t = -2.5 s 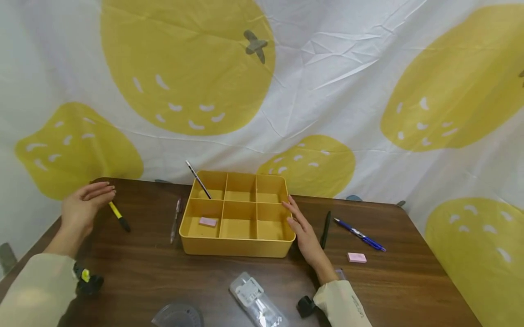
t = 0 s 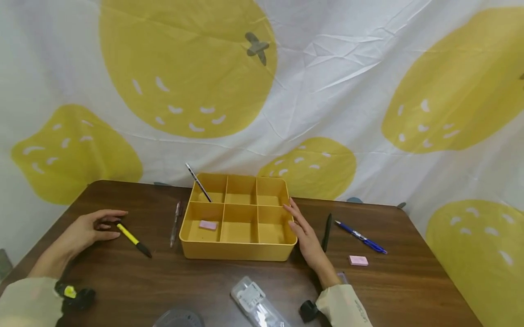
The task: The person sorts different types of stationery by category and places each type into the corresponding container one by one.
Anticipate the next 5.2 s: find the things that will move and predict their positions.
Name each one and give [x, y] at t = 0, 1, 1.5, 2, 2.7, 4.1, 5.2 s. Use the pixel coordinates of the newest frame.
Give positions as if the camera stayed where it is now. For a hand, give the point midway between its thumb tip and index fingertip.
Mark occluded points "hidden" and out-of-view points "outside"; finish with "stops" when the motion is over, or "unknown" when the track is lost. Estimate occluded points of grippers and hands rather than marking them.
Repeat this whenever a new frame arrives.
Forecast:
yellow pen with black grip: [131, 237] [141, 240] [143, 239] [146, 231] [141, 220] [148, 200] [179, 179]
left hand: [136, 218] [140, 232] [140, 231] [139, 225] [136, 209] [137, 187] [169, 163]

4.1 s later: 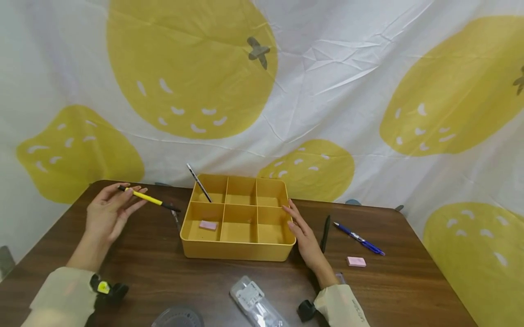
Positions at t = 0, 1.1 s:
yellow pen with black grip: [150, 199] [180, 179]
left hand: [139, 187] [171, 163]

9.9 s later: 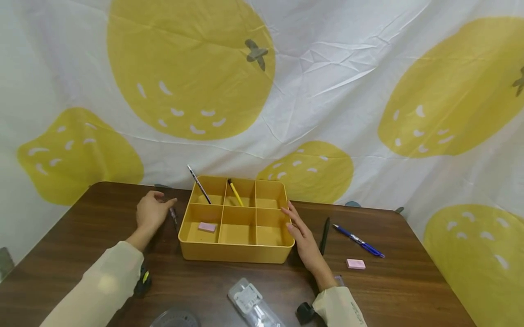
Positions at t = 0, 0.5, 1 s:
left hand: [177, 195] [180, 204] [185, 211]

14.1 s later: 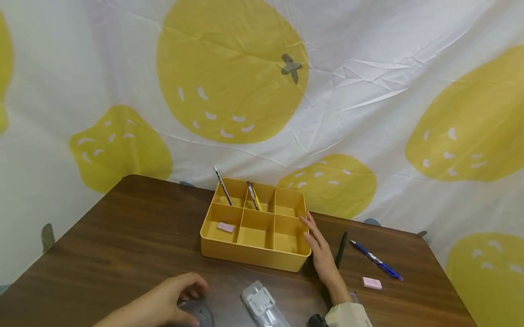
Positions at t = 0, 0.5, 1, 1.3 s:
left hand: [211, 296] [215, 309] stops

